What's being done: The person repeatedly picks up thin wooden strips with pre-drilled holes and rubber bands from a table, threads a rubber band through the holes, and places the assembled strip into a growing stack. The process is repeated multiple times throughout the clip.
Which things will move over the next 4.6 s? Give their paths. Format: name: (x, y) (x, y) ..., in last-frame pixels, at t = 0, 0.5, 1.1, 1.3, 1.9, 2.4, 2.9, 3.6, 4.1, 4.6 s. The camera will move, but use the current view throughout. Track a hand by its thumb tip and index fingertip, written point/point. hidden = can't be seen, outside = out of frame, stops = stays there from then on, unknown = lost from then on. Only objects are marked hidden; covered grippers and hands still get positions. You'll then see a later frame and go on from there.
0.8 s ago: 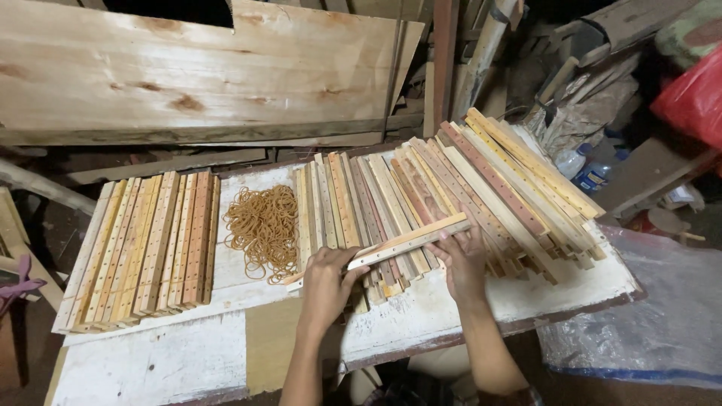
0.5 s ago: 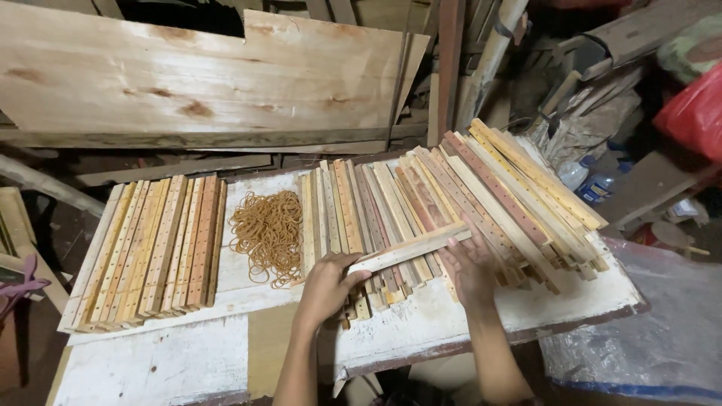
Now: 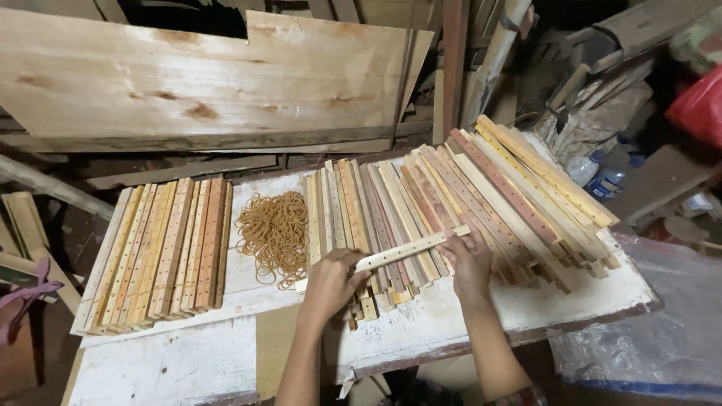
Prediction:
pair of drilled wooden strips: (381, 258) (379, 257) (376, 262) (376, 260) (345, 260) (332, 271) (339, 260) (345, 256) (333, 265) (330, 263)
tan rubber band: hidden hidden hidden hidden hidden hidden hidden (295, 197) (409, 231) (393, 241)
left hand: (367, 278)/(368, 265) (388, 269)/(383, 244) (412, 262)/(411, 250) (411, 262)/(409, 251) (382, 255)/(383, 236) (395, 257)/(391, 244) (373, 246)/(370, 234) (382, 244)/(380, 231) (387, 252)/(386, 241) (389, 248)/(388, 237)
right hand: (448, 234)/(465, 217) (440, 235)/(463, 224) (440, 240)/(463, 230) (440, 238)/(463, 228) (406, 238)/(414, 225) (383, 223)/(393, 208) (293, 220)/(293, 219) (293, 184)/(291, 181) (406, 227)/(419, 222) (386, 253)/(402, 237)

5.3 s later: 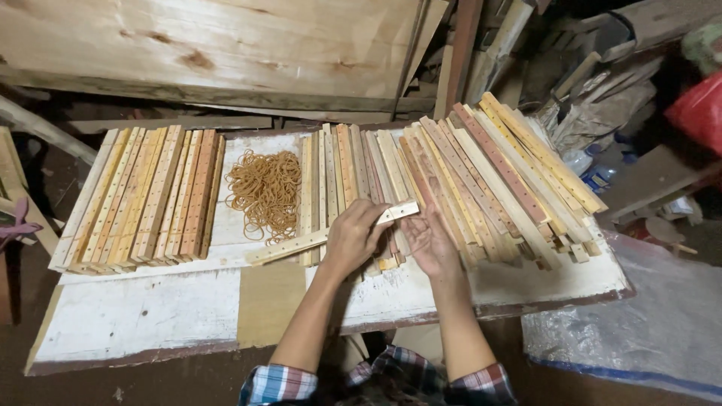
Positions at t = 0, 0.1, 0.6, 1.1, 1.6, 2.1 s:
pair of drilled wooden strips: (331, 235) (320, 227) (363, 140) (382, 163) (386, 147) (386, 146)
tan rubber band: (400, 212) (400, 212) (397, 214) (391, 230) hidden hidden
left hand: (390, 224)/(388, 210) (389, 228)/(390, 216) (381, 206)/(348, 169) (388, 204)/(384, 187) (396, 212)/(387, 185) (395, 211)/(388, 184)
right hand: (431, 208)/(419, 203) (414, 212)/(408, 204) (408, 214)/(402, 210) (407, 231)/(399, 226) (393, 231)/(391, 217) (385, 233)/(379, 237)

